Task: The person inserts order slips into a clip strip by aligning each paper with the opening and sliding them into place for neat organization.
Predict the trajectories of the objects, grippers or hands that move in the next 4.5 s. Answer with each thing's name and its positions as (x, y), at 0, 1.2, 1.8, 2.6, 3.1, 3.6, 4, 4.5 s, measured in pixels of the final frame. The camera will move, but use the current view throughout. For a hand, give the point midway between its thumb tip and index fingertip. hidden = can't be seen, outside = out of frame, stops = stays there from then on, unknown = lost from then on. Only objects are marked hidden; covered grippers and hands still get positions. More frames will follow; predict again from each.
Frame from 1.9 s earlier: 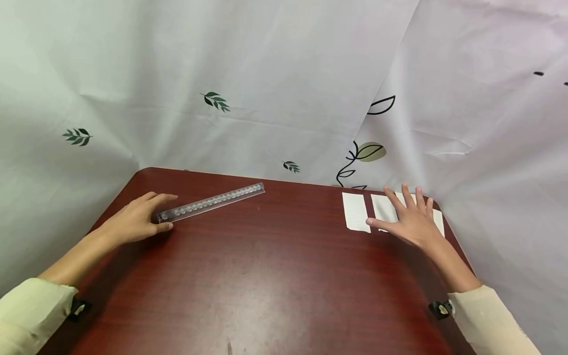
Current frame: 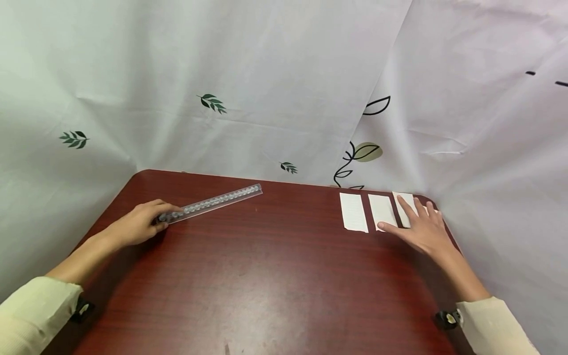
right hand: (390, 211) (408, 212) (415, 216) (427, 222) (430, 223) stops

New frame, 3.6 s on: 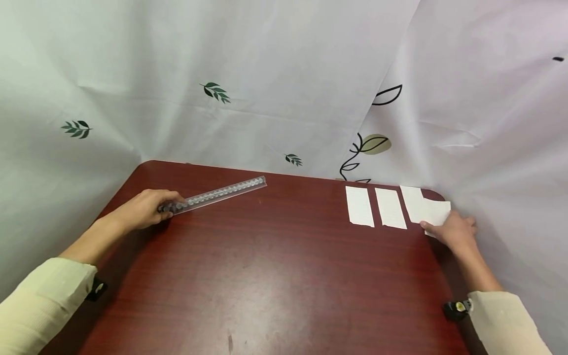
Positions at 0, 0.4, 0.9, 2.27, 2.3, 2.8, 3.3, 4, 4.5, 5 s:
white paper order slip: (436, 216) (436, 216) (436, 216) (438, 216) (438, 216) (441, 212) (441, 208) (433, 204) (428, 203) (421, 200)
right hand: (442, 223) (440, 225) (440, 221) (449, 217) (449, 217) (453, 213) (454, 207) (447, 203) (441, 203) (433, 200)

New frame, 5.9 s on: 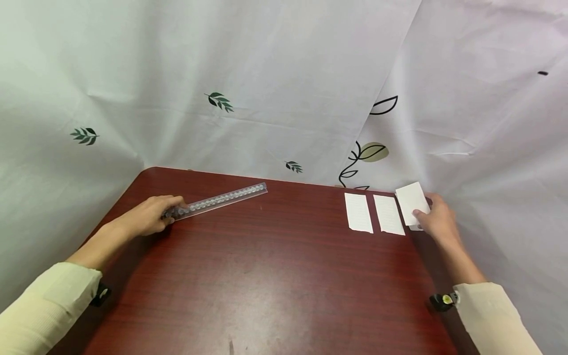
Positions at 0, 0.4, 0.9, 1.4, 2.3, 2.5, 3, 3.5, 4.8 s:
white paper order slip: (413, 204) (411, 203) (410, 204) (404, 203) (399, 201) (398, 201) (396, 200) (394, 198) (386, 197)
right hand: (424, 203) (421, 203) (421, 203) (415, 203) (409, 200) (408, 200) (406, 199) (403, 197) (395, 195)

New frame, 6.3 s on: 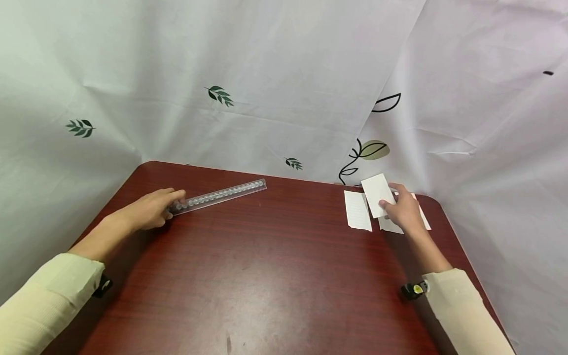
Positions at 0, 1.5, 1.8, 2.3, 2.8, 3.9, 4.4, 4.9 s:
white paper order slip: (378, 195) (368, 197) (364, 197) (359, 198) (355, 197) (348, 197) (345, 196) (341, 196)
right hand: (386, 193) (375, 194) (371, 195) (365, 195) (361, 195) (353, 194) (349, 193) (345, 193)

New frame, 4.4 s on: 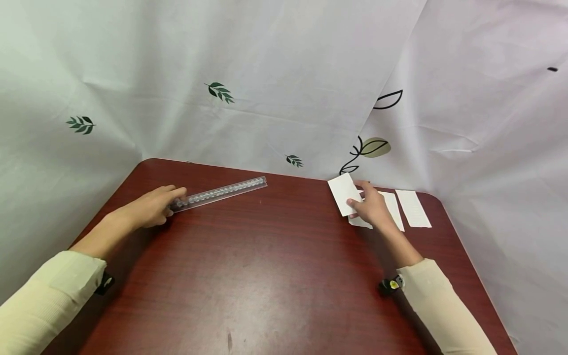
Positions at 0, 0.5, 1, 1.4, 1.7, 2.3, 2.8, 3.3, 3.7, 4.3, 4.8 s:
white paper order slip: (345, 194) (341, 194) (340, 193) (338, 194) (336, 193) (332, 194) (331, 194) (329, 194) (326, 194) stops
right hand: (350, 191) (346, 191) (345, 190) (343, 190) (341, 190) (338, 189) (338, 190) (337, 189) (334, 189) (331, 188) (329, 189)

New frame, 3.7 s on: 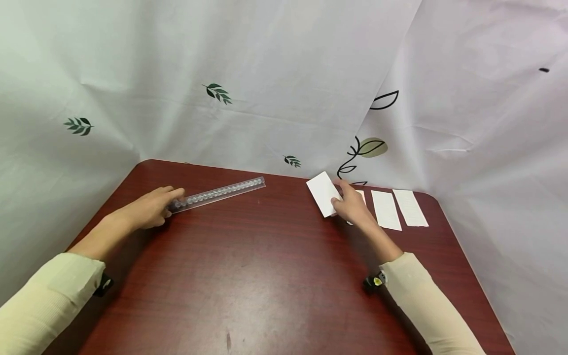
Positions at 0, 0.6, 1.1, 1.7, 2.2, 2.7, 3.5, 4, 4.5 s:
white paper order slip: (324, 194) (322, 195) (321, 195) (319, 195) (317, 195) (316, 195) (312, 194) stops
right hand: (331, 189) (328, 189) (327, 189) (325, 189) (323, 189) (321, 189) (317, 189) stops

